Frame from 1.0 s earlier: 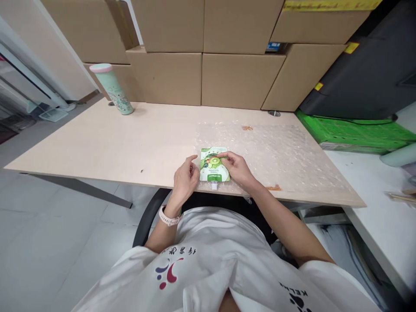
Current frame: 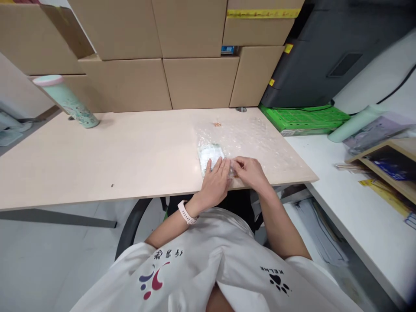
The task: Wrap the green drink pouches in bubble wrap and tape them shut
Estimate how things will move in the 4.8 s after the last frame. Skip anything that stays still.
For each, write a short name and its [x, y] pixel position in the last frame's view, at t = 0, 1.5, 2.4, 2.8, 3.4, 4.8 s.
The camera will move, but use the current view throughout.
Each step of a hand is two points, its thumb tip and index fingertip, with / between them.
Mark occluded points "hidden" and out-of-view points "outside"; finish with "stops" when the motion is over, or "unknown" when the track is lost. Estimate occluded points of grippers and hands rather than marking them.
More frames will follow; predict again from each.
green and white drink pouch: [213, 160] [230, 162] [230, 162] [237, 156] [235, 165] [245, 196]
clear bubble wrap sheet: [244, 149] [243, 149] [243, 149] [241, 146] [224, 151] [233, 170]
left hand: [231, 179]/[236, 160] [238, 184]/[246, 170] [231, 170]/[237, 167] [229, 163]/[225, 150] [239, 160]/[231, 150] [220, 169]/[219, 154]
right hand: [230, 160]/[230, 169] [244, 182]/[236, 183] [230, 186]/[231, 168] [241, 172]/[238, 165] [247, 169]/[244, 166] [259, 206]/[253, 189]

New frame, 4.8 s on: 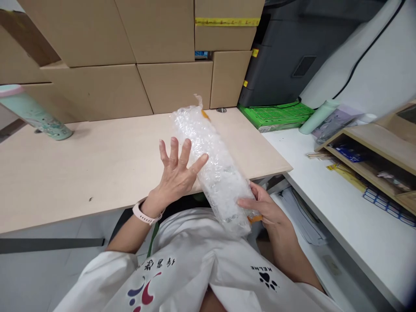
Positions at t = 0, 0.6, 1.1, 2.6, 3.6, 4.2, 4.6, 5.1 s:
green and white drink pouch: [226, 192] [221, 177] [210, 163] [204, 162] [207, 164] [183, 161] [196, 164] [203, 163]
clear bubble wrap sheet: [213, 169] [219, 171] [209, 161] [205, 142] [220, 151] [216, 149] [227, 152] [221, 151]
left hand: [199, 169]/[196, 155] [208, 159]/[213, 157] [210, 163]/[193, 140] [201, 180]/[202, 188] [203, 167]/[207, 161] [200, 169]/[195, 171] [212, 182]/[211, 160] [162, 179]/[152, 164]
right hand: [238, 201]/[233, 186] [230, 182]/[232, 168] [214, 166]/[224, 148] [199, 167]/[191, 163] [256, 156]/[250, 151] [262, 158]/[256, 152] [276, 159]/[270, 153] [221, 159]/[221, 154]

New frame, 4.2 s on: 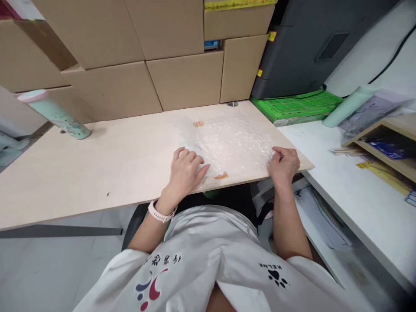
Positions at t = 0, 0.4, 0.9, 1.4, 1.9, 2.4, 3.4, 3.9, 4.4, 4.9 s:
green and white drink pouch: [193, 158] [207, 161] [213, 160] [205, 162] [184, 164] [184, 168] [176, 172] [174, 172] [198, 158] [200, 159]
clear bubble wrap sheet: [228, 146] [239, 148] [233, 148] [233, 148] [230, 149] [233, 147] [228, 147] [226, 147] [236, 145] [237, 146]
left hand: [212, 166]/[206, 169] [223, 180]/[223, 157] [173, 177]/[163, 162] [183, 177]/[183, 171] [155, 172]/[156, 168] [162, 169]/[153, 160] [162, 177]/[155, 165] [165, 173]/[154, 162] [211, 173]/[210, 155] [213, 177]/[219, 170]
right hand: [279, 155]/[272, 148] [295, 155]/[289, 149] [234, 156]/[233, 150] [209, 149]/[208, 148] [191, 158]/[193, 155] [190, 164]/[187, 160] [179, 168]/[185, 166] [180, 179]/[175, 174] [208, 160]/[211, 172] [219, 167]/[208, 163]

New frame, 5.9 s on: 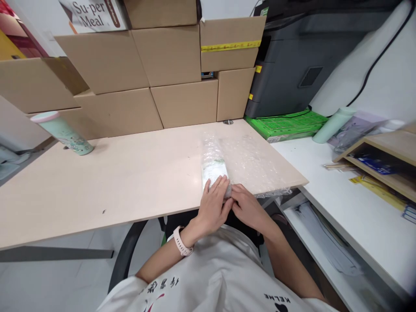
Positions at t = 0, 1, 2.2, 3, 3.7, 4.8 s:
green and white drink pouch: [215, 176] [227, 175] [202, 190] [191, 192] [197, 194] [202, 219]
clear bubble wrap sheet: [240, 165] [236, 168] [201, 176] [187, 175] [192, 177] [203, 217]
left hand: [230, 199]/[234, 179] [242, 198]/[237, 168] [212, 210]/[221, 196] [181, 208]/[204, 188] [194, 216]/[208, 194] [189, 191]/[197, 171]
right hand: [233, 198]/[223, 202] [224, 192]/[222, 183] [227, 191]/[235, 193] [200, 198]/[193, 188] [216, 190]/[216, 192] [209, 228]/[204, 211]

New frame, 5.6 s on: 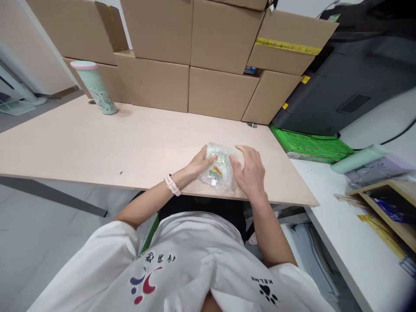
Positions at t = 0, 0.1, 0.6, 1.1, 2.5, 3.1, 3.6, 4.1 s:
green and white drink pouch: [217, 166] [216, 166] [221, 169] [223, 170] [192, 169] [201, 159] [219, 169] [215, 166]
clear bubble wrap sheet: [218, 166] [217, 166] [221, 167] [223, 170] [214, 158] [239, 165] [254, 166] [250, 168]
left hand: [222, 157]/[218, 148] [220, 157]/[215, 143] [224, 178]/[220, 156] [224, 182]/[220, 157] [190, 174]/[172, 154] [202, 166]/[190, 151] [213, 181]/[213, 165] [208, 190]/[215, 178]
right hand: [230, 157]/[230, 148] [223, 162]/[219, 148] [221, 167]/[217, 152] [234, 166]/[237, 148] [238, 163]/[228, 153] [287, 183]/[288, 174] [305, 177]/[310, 165] [225, 166]/[224, 158]

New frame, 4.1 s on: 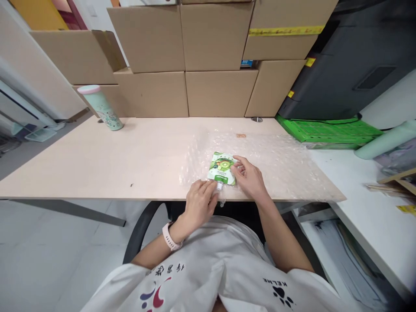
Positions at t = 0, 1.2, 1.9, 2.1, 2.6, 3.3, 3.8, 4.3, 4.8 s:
green and white drink pouch: [222, 168] [198, 175] [199, 174] [209, 170] [227, 169] [224, 171] [235, 169] [240, 176] [245, 172]
clear bubble wrap sheet: [260, 166] [250, 160] [250, 160] [254, 160] [257, 159] [259, 161] [258, 163] [254, 163] [244, 165]
left hand: [217, 195]/[223, 182] [181, 186]/[183, 190] [192, 178]/[184, 168] [210, 170]/[204, 156] [241, 191]/[246, 184] [220, 181]/[212, 167] [252, 199]/[248, 173] [247, 196]/[247, 176] [257, 204]/[255, 176]
right hand: [232, 167]/[231, 159] [203, 172]/[203, 164] [197, 206]/[200, 177] [207, 191]/[209, 173] [248, 175]/[244, 181] [234, 179]/[229, 172] [243, 186]/[235, 178] [245, 199]/[245, 177] [252, 192]/[249, 182]

